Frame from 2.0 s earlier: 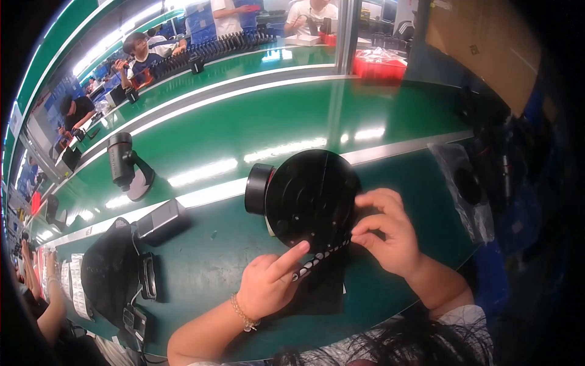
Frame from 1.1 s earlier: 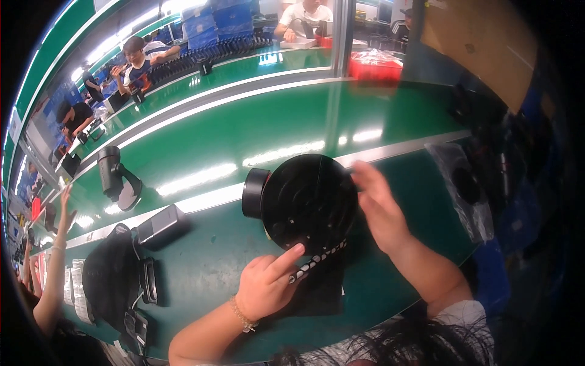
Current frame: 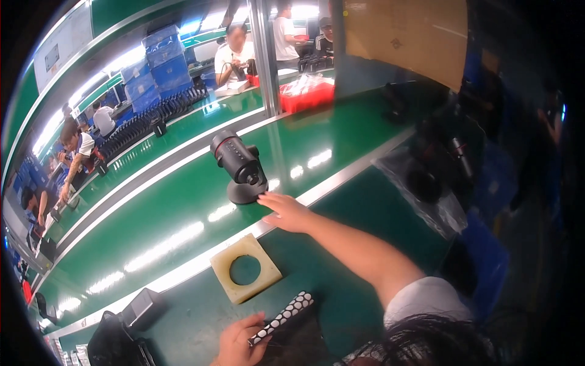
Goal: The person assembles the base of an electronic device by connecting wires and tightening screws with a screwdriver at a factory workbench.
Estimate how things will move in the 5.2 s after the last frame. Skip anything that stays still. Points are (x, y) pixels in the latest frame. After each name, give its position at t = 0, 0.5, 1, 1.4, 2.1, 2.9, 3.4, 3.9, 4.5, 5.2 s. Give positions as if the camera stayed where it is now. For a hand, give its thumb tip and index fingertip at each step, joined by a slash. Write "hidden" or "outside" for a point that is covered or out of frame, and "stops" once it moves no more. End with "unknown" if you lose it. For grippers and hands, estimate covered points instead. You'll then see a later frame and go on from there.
black microphone with round stand: (426, 179) (426, 179) (421, 181) (342, 234) (244, 272) (252, 265) stops
black sheet of adhesive pads: (291, 332) (290, 327) (296, 335) (313, 343) (299, 340) (288, 338) (292, 336) (296, 342) (295, 338) (298, 331)
left hand: (248, 317)/(257, 324) (267, 334)/(264, 326) (279, 337)/(276, 327) (283, 356)/(292, 345) (276, 340)/(273, 330) (264, 338)/(260, 340) (268, 338)/(264, 337) (263, 331)/(263, 334) (263, 330)/(264, 328) (279, 332)/(275, 335)
right hand: (266, 219)/(261, 201) (413, 196)/(422, 173) (418, 206)/(417, 184) (365, 213)/(361, 190) (271, 248)/(262, 220) (305, 318)/(300, 308) (312, 316)/(305, 309) (314, 313)/(307, 313) (316, 314)/(303, 305) (310, 314)/(297, 300)

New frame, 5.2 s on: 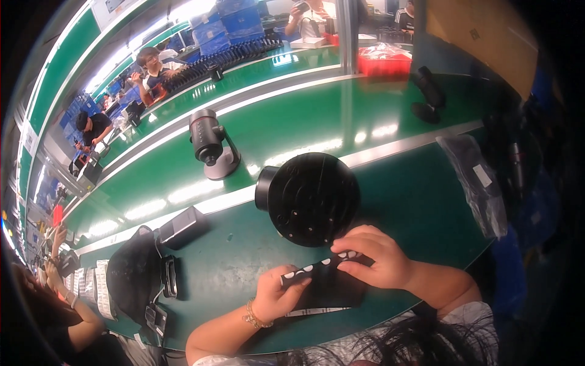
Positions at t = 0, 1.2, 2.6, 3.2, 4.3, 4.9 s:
black microphone with round stand: (309, 198) (309, 198) (309, 198) (303, 181) (314, 174) (320, 170)
black sheet of adhesive pads: (326, 282) (325, 286) (323, 285) (333, 269) stops
left hand: (307, 279)/(302, 281) (315, 275)/(307, 276) (325, 270)/(317, 268) (315, 269)/(315, 256) (326, 261)/(321, 252) (326, 259)/(323, 250)
right hand: (344, 267)/(337, 247) (332, 269)/(327, 242) (335, 268)/(322, 249) (309, 154)/(299, 102) (316, 194)/(292, 154) (329, 213)/(297, 202)

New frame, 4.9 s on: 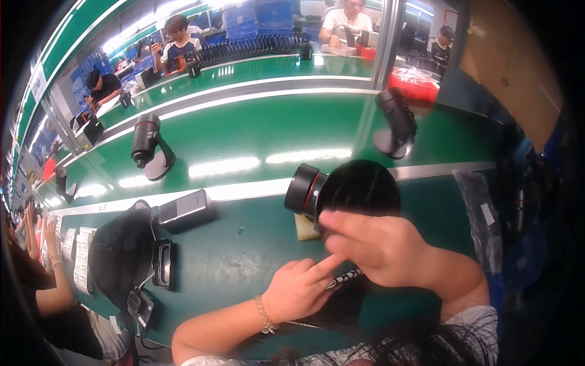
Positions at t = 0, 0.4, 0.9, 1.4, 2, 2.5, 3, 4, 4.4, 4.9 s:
black microphone with round stand: (347, 199) (374, 198) (383, 192) (406, 192) (407, 189) (405, 188) (420, 181) (425, 127) (387, 105) (380, 102)
black microphone with round stand: (395, 123) (395, 123) (395, 123) (395, 123) (395, 123) (395, 123) (395, 123) (395, 123) (395, 123) (316, 108)
black sheet of adhesive pads: (340, 300) (349, 292) (351, 290) (357, 289) (358, 288) (359, 287) (364, 284) (356, 281) (353, 278) (350, 278)
left hand: (330, 289)/(330, 280) (333, 286)/(331, 279) (334, 284)/(332, 276) (343, 281)/(336, 276) (343, 279)/(335, 275) (344, 278)/(335, 274) (348, 275)/(340, 270) (343, 267)/(332, 261) (340, 263)/(325, 259) (338, 264)/(325, 258)
right hand: (350, 248)/(324, 235) (401, 201)/(402, 197) (401, 204)/(401, 194) (406, 236)/(402, 225) (398, 235)/(402, 231) (394, 235)/(396, 231) (403, 230)/(406, 205) (396, 163)/(395, 149) (356, 148)/(361, 142) (310, 160)/(313, 129)

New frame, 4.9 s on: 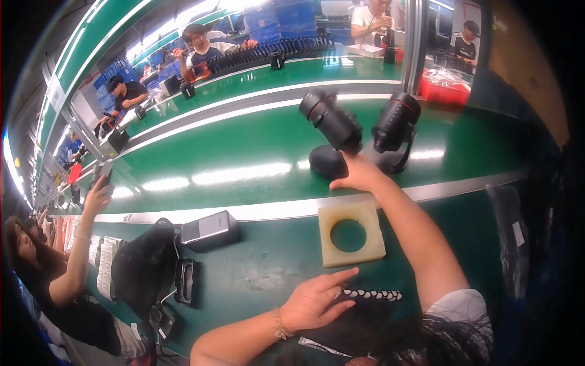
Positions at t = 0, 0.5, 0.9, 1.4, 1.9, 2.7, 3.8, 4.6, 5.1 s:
black microphone with round stand: (331, 134) (387, 185) (378, 257) (372, 238) (372, 238) (372, 238) (372, 238) (365, 240) (373, 238)
black sheet of adhesive pads: (360, 318) (362, 322) (363, 335) (360, 322) (361, 332) (360, 343) (360, 345) (361, 329) (359, 330)
left hand: (349, 303)/(337, 295) (346, 311)/(355, 296) (352, 325)/(359, 310) (339, 311)/(343, 296) (347, 319)/(345, 316) (353, 326)/(350, 326) (355, 329)/(351, 323) (346, 316)/(367, 299) (352, 313)/(371, 292)
right hand: (334, 181)/(338, 146) (384, 178)/(371, 164) (409, 253)/(395, 231) (383, 321)/(396, 274) (390, 319)/(395, 307) (396, 358)/(380, 340) (372, 352)/(371, 346) (398, 225)/(415, 163) (402, 270)/(415, 245)

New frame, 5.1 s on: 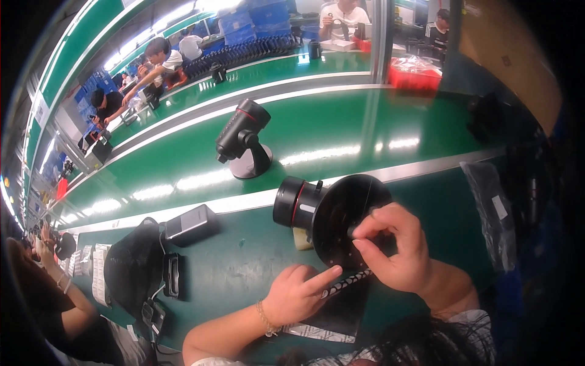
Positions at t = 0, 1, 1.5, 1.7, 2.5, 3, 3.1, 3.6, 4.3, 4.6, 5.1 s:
black microphone with round stand: (338, 215) (338, 213) (341, 217) (343, 217) (347, 214) (352, 217) (351, 217) (351, 217) (353, 216) (367, 193) (344, 115)
black sheet of adhesive pads: (335, 306) (334, 309) (339, 304) (341, 303) (343, 301) (345, 300) (345, 301) (345, 301) (347, 300) (342, 300) (338, 298)
left hand: (328, 290)/(341, 267) (331, 291)/(343, 265) (329, 291)/(338, 266) (328, 291)/(338, 266) (327, 289)/(335, 262) (330, 287)/(335, 266) (330, 287)/(335, 266) (328, 286)/(337, 261) (330, 286)/(337, 261) (325, 289)/(323, 280) (320, 289)/(325, 271)
right hand: (361, 238)/(363, 209) (338, 248)/(341, 210) (374, 242)/(377, 225) (390, 214)/(388, 208) (388, 226)/(389, 201) (392, 245)/(396, 226) (386, 251)/(391, 241) (375, 254)/(377, 249) (390, 241)/(392, 214) (383, 177)/(365, 170) (337, 160)/(334, 149)

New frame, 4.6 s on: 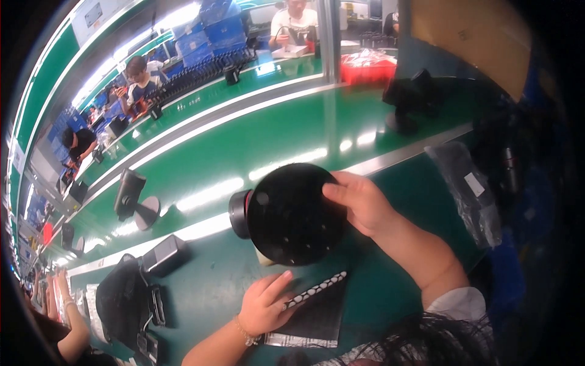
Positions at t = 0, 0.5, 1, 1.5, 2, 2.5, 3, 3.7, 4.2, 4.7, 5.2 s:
black microphone with round stand: (292, 213) (289, 125) (272, 135) stops
black microphone with round stand: (401, 105) (401, 105) (401, 105) (392, 101) (330, 183) (268, 244) (276, 236) stops
black sheet of adhesive pads: (314, 310) (312, 308) (311, 306) (308, 305) (314, 315) (317, 322) (302, 320) (301, 323) (295, 323) (295, 325) (291, 327)
left hand: (295, 301)/(291, 294) (293, 301)/(293, 283) (296, 297)/(291, 289) (298, 294)/(291, 286) (300, 302)/(295, 293) (303, 314)/(298, 306) (278, 307)/(270, 299) (277, 304)/(274, 302) (290, 315)/(281, 319) (288, 315)/(279, 320) (290, 314)/(282, 314)
right hand: (327, 186)/(309, 181) (293, 170)/(289, 159) (369, 143)/(367, 132) (388, 134)/(393, 118) (358, 154)/(351, 133) (290, 210)/(279, 183) (321, 304)/(315, 285) (325, 293)/(315, 290) (313, 308)/(288, 304) (309, 312)/(286, 316) (318, 317)/(305, 317)

